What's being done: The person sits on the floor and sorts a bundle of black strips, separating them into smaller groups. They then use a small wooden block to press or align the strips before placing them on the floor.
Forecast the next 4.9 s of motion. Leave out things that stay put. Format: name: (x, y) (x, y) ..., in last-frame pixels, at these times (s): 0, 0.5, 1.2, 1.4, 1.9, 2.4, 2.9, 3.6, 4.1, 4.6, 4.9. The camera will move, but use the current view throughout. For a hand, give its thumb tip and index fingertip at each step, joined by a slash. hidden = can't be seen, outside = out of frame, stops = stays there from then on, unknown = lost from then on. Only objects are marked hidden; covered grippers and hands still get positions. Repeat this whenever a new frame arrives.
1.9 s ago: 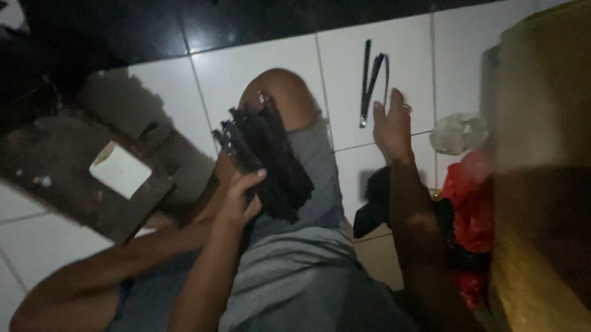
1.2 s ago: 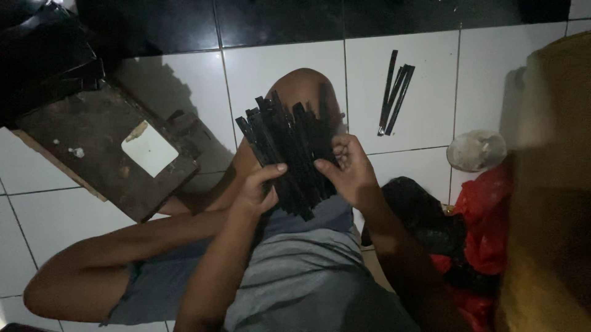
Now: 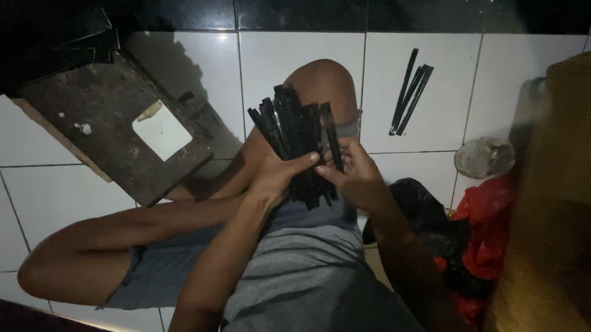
large bundle of black strips: (295, 146) (286, 141) (288, 141) (288, 141) (297, 143) (303, 144) (308, 138) (316, 141) (309, 143) (303, 146) (306, 147)
single black strip: (331, 136) (424, 115) (413, 119) (401, 136) (405, 135) (412, 143) stops
left hand: (315, 156)/(311, 140) (302, 153)/(305, 135) (302, 153)/(304, 139) (301, 154)/(304, 136) (306, 154)/(314, 135) (308, 156)/(315, 136) (323, 151)/(324, 135) (323, 153)/(325, 135) (318, 154)/(321, 133) (317, 157)/(324, 144) (316, 158)/(324, 143)
right hand: (320, 168)/(326, 148) (396, 112)/(405, 98) (378, 146)/(379, 139) (383, 161)/(387, 157) (362, 164)/(363, 153) (366, 155)/(371, 149) (343, 160)/(350, 141) (374, 168)/(385, 161) (365, 163)/(364, 155) (409, 136)/(419, 119) (402, 110)/(434, 98)

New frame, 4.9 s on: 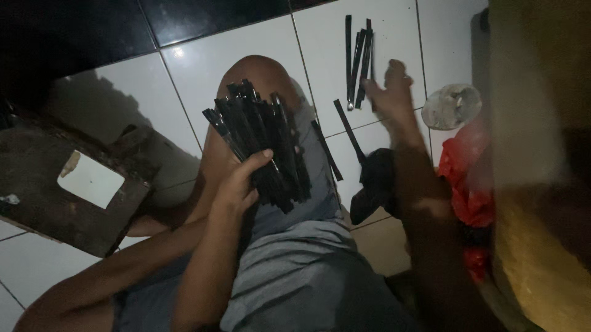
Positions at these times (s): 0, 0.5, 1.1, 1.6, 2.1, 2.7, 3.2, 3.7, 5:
large bundle of black strips: (261, 145) (260, 147) (263, 140) (261, 137) (251, 134) (253, 130) (267, 140) (270, 140) (250, 144)
small bunch of black strips: (360, 65) (366, 49) (343, 62) stops
left hand: (273, 154)/(280, 136) (275, 154)/(283, 136) (274, 150)/(281, 126) (278, 143)/(284, 123) (274, 137)/(277, 126) (269, 130)/(279, 118) (275, 149)/(289, 120) (278, 150)/(288, 134) (259, 147)/(275, 124)
right hand: (362, 77)/(392, 55) (364, 79)/(374, 58) (315, 139)/(314, 128) (312, 138)/(307, 128) (315, 142)/(307, 145) (334, 123)/(336, 100) (336, 108)/(339, 90) (305, 136)/(305, 132) (348, 79)/(359, 62)

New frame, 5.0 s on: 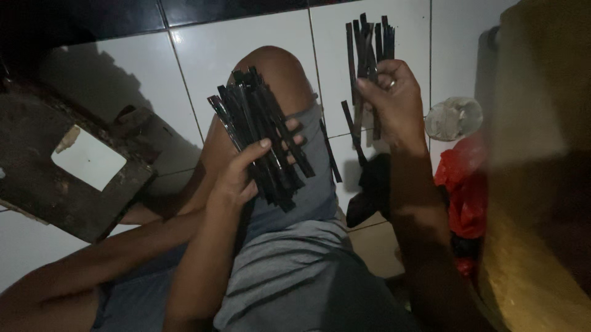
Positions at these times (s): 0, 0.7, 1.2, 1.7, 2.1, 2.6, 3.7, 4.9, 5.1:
large bundle of black strips: (259, 136) (264, 138) (280, 138) (265, 137) (272, 135) (279, 138) (279, 138) (271, 136) (273, 133)
single black strip: (352, 127) (352, 127) (352, 127) (352, 127) (352, 127) (352, 127) (352, 127) (352, 127) (338, 131)
left hand: (268, 140)/(284, 120) (274, 142)/(283, 120) (293, 146)/(303, 131) (273, 149)/(285, 110) (283, 148)/(293, 130) (294, 148)/(295, 122) (288, 147)/(292, 127) (280, 145)/(283, 128) (290, 144)/(293, 127)
right hand: (361, 83)/(372, 69) (403, 56)/(419, 44) (308, 145)/(319, 114) (370, 75)/(389, 47) (340, 114)/(343, 93) (315, 139)/(316, 131) (315, 126)/(307, 122) (356, 118)/(369, 111) (346, 142)/(347, 133)

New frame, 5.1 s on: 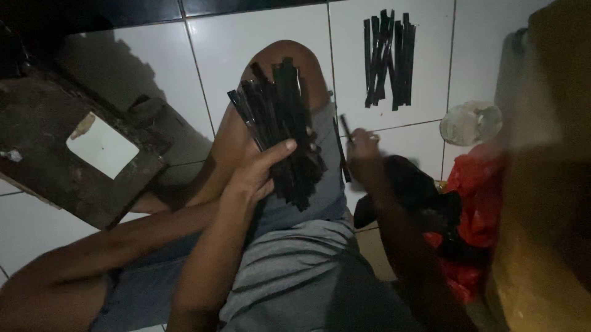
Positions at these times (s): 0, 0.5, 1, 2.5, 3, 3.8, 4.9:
large bundle of black strips: (280, 132) (295, 133) (292, 127) (299, 129) (292, 132) (297, 134) (285, 121)
single black strip: (348, 132) hidden hidden hidden (349, 152) stops
left hand: (297, 144)/(300, 127) (314, 146)/(313, 131) (313, 141)/(315, 131) (328, 148)/(327, 135) (313, 145)/(317, 133) (319, 145)/(319, 137) (310, 145)/(305, 122)
right hand: (352, 144)/(353, 135) (322, 158)/(330, 131) (327, 149)/(331, 134) (336, 151)/(330, 139) (365, 152)/(368, 152) (337, 167)/(337, 162) (388, 124)/(387, 119)

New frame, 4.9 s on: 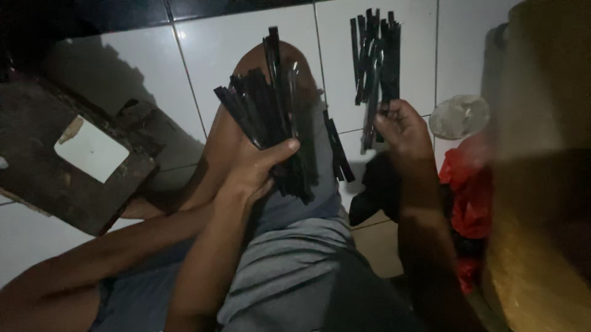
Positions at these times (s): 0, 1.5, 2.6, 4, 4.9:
large bundle of black strips: (270, 120) (284, 145) (272, 137) (279, 131) (280, 136)
left hand: (297, 143)/(290, 120) (316, 160)/(318, 145) (304, 149)/(298, 129) (302, 140)/(302, 126) (306, 143)/(308, 139)
right hand: (375, 116)/(373, 112) (333, 125)/(330, 115) (391, 60)/(413, 38) (320, 149)/(318, 144) (320, 133)/(322, 130)

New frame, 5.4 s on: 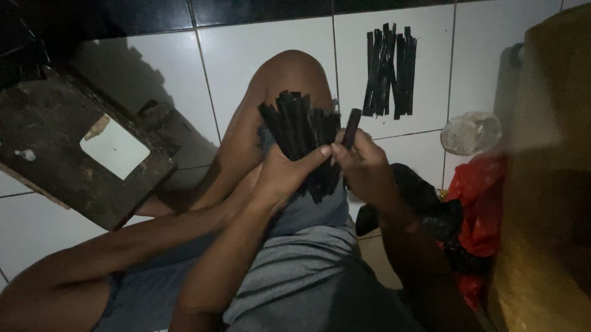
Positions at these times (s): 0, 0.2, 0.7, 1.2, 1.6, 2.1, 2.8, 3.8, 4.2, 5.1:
large bundle of black strips: (301, 143) (291, 138) (297, 146) (296, 146) (288, 140) (298, 141) (292, 142) (300, 152) (300, 150) (301, 143)
left hand: (325, 152)/(326, 150) (315, 135)/(314, 130) (322, 145)/(320, 142) (319, 149)/(312, 142) (312, 145)/(305, 140) (325, 150)/(319, 149) (314, 145)/(316, 127) (324, 160)/(325, 147) (325, 152)/(326, 146) (324, 155)/(325, 142)
right hand: (336, 146)/(335, 147) (345, 142)/(343, 144) (333, 142)/(342, 144) (360, 132)/(358, 138) (410, 74)/(410, 71) (338, 136)/(337, 136) (384, 107)/(393, 91) (349, 130)/(337, 131) (338, 139)/(339, 127) (330, 129)/(328, 128)

